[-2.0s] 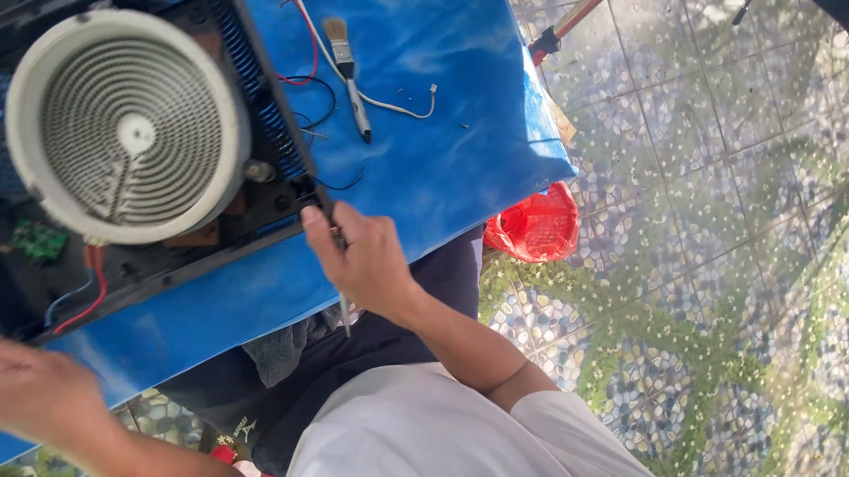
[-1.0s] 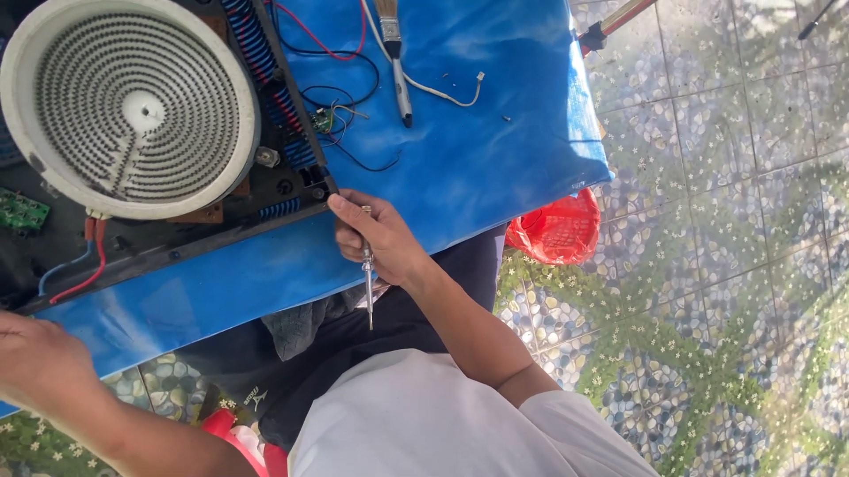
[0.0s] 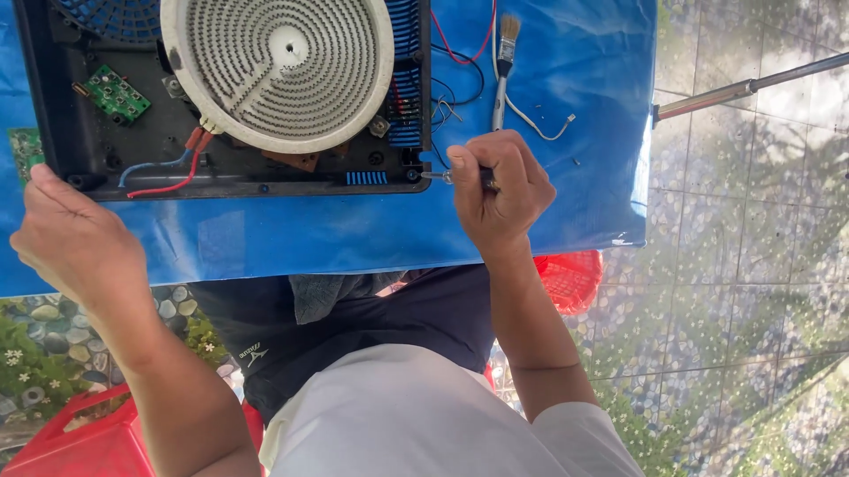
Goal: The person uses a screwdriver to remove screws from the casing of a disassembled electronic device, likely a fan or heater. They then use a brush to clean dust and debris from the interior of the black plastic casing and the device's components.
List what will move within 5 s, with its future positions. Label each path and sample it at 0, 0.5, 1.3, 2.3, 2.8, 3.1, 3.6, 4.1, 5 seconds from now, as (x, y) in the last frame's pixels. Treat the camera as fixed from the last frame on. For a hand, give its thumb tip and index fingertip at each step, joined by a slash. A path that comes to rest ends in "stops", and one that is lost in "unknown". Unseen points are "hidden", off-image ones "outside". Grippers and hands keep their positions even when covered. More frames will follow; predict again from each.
black cooker base with round heating coil: (232, 73) (231, 80) (238, 90) (222, 45) (306, 37) (200, 41) (240, 47) (242, 60) (360, 191)
clear tester screwdriver: (458, 176) (443, 176) (445, 182) (436, 217) (456, 196) (522, 174) (608, 140) hidden hidden
left hand: (42, 175)/(79, 193) (40, 174)/(77, 194) (43, 174)/(85, 204) (69, 212)/(77, 216) unknown
right hand: (453, 146)/(464, 165) (440, 144)/(455, 163) (437, 170)/(447, 162) (435, 171)/(412, 160) (442, 169)/(427, 143) (497, 164)/(503, 150) (593, 125)/(592, 128) (428, 93)/(421, 125) (520, 116)/(535, 115)

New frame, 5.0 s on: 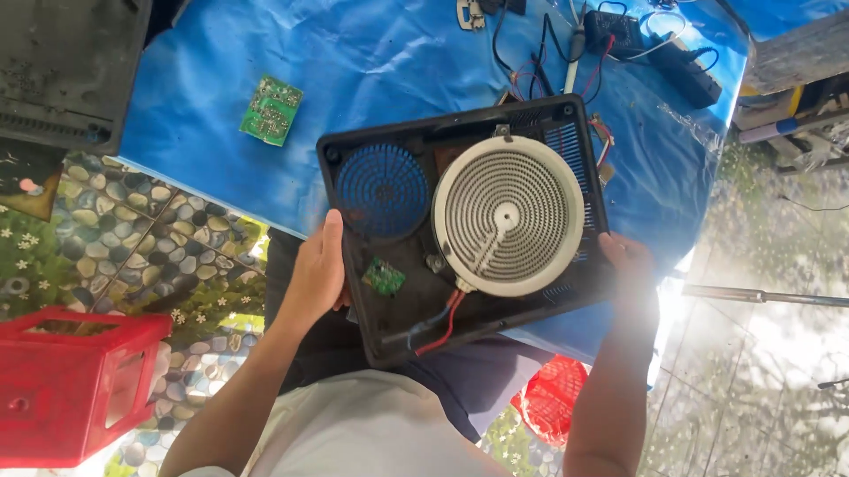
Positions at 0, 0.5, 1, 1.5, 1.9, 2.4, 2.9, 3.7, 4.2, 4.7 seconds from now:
black cooker base with round heating coil: (467, 228) (472, 248) (419, 244) (371, 241) (348, 261) (346, 261) (343, 262) (377, 225) (409, 194) (405, 196)
clear tester screwdriver: hidden (598, 175) (507, 140) (481, 126) (524, 115) hidden hidden (598, 196) (528, 249) (504, 205)
small circuit board with tangled wires: hidden hidden hidden hidden (510, 111) (545, 105) stops
left hand: (333, 217)/(362, 257) (399, 355)/(392, 404) (321, 350)/(354, 363) (267, 348)/(307, 375) (274, 363)/(315, 400) (272, 363)/(317, 402) (277, 365)/(320, 400) (314, 335)/(357, 357) (341, 302)/(375, 360) (330, 308)/(332, 365)
right hand: (599, 231)/(605, 236) (565, 179)/(553, 178) (481, 145)/(482, 142) (449, 124)/(451, 132) (506, 124)/(514, 102) (470, 193)/(484, 152) (477, 207)/(484, 195) (582, 178)/(591, 167) (498, 239)/(514, 211) (483, 201)/(495, 174)

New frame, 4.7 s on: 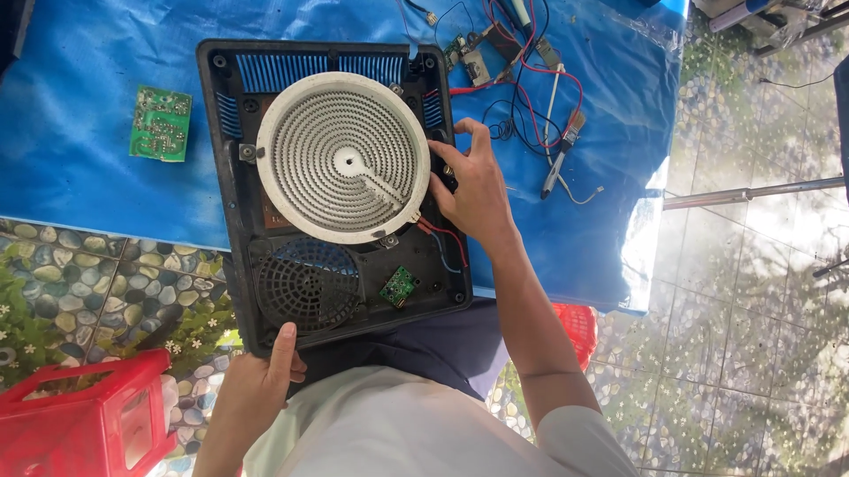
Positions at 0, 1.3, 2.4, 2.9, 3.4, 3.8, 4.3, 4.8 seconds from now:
black cooker base with round heating coil: (338, 189) (342, 188) (339, 145) (335, 149) (328, 148) (323, 150) (332, 132) (340, 129)
clear tester screwdriver: (448, 172) (476, 186) (492, 187) (401, 184) (388, 190) (454, 160) (462, 179) (453, 196)
left hand: (289, 325)/(309, 378) (241, 290)/(248, 282) (279, 202)/(257, 166) (336, 202)/(312, 146) (333, 204)/(309, 147) (329, 204)/(305, 148) (241, 212)/(213, 183) (204, 198)/(192, 186)
right hand: (424, 174)/(431, 141) (453, 170)/(454, 157) (514, 162)/(489, 174) (444, 150)/(425, 180) (428, 151)/(420, 185) (414, 142)/(425, 163) (441, 160)/(450, 156) (435, 162)/(449, 155)

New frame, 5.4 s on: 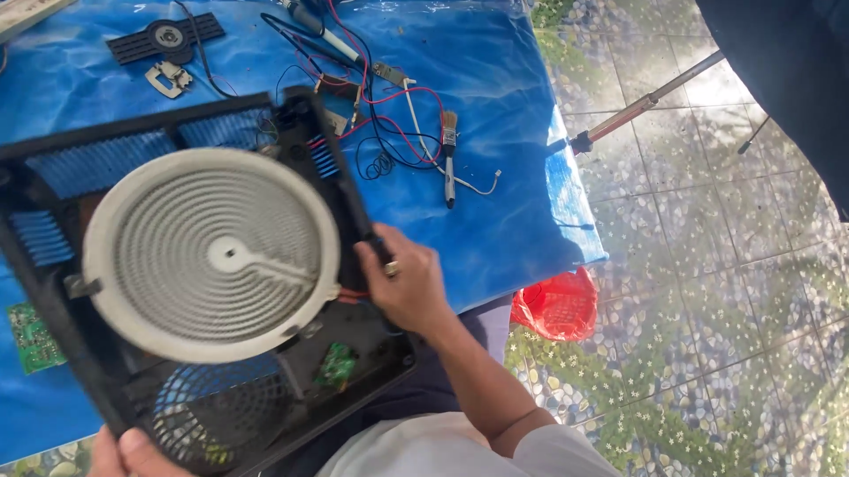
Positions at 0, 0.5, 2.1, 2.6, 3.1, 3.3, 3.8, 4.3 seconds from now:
black cooker base with round heating coil: (206, 285) (553, 137) (509, 106) stops
clear tester screwdriver: (393, 269) (659, 171) hidden hidden hidden hidden hidden (304, 258)
black plastic casing with fan grille: hidden hidden outside outside outside outside (176, 188) (33, 268)
left hand: (131, 427)/(113, 418) (451, 199)/(446, 179) (322, 230)/(325, 233) outside outside outside (300, 350)/(281, 325) outside
right hand: (364, 245)/(367, 229) (639, 150)/(641, 154) unknown

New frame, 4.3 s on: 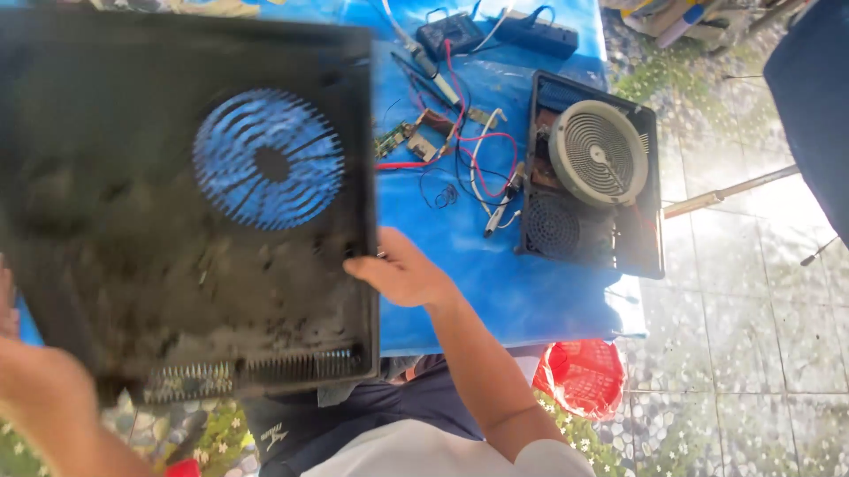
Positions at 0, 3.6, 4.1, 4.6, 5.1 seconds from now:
clear tester screwdriver: (381, 254) (416, 202) stops
small paintbrush: (504, 205) (502, 195) (454, 207) (218, 150) (144, 208)
black plastic casing with fan grille: (186, 205) (68, 179) (158, 130) (153, 99) (185, 101)
left hand: (5, 317)/(6, 271) outside (24, 242)/(45, 213) (14, 190)/(64, 201) (29, 190)/(84, 203)
right hand: (344, 260)/(329, 267) (494, 228)/(503, 215) (486, 229)/(481, 214) (256, 191)/(221, 169) (156, 238)/(116, 217)

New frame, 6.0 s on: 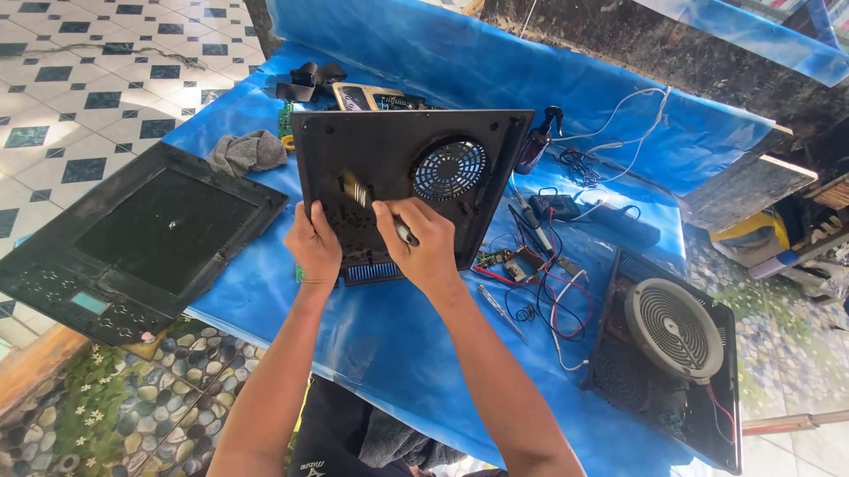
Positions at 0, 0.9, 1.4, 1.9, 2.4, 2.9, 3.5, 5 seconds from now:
small paintbrush: (379, 209) (375, 193) (344, 213) (349, 232) (377, 244) (384, 235) (400, 218) (534, 186)
right hand: (373, 205)/(376, 213) (375, 198)/(365, 203) (338, 221)/(331, 213) (342, 239)/(338, 231) (377, 237)/(377, 245) (387, 234)/(383, 245) (405, 218)/(397, 236) (520, 154)/(510, 182)

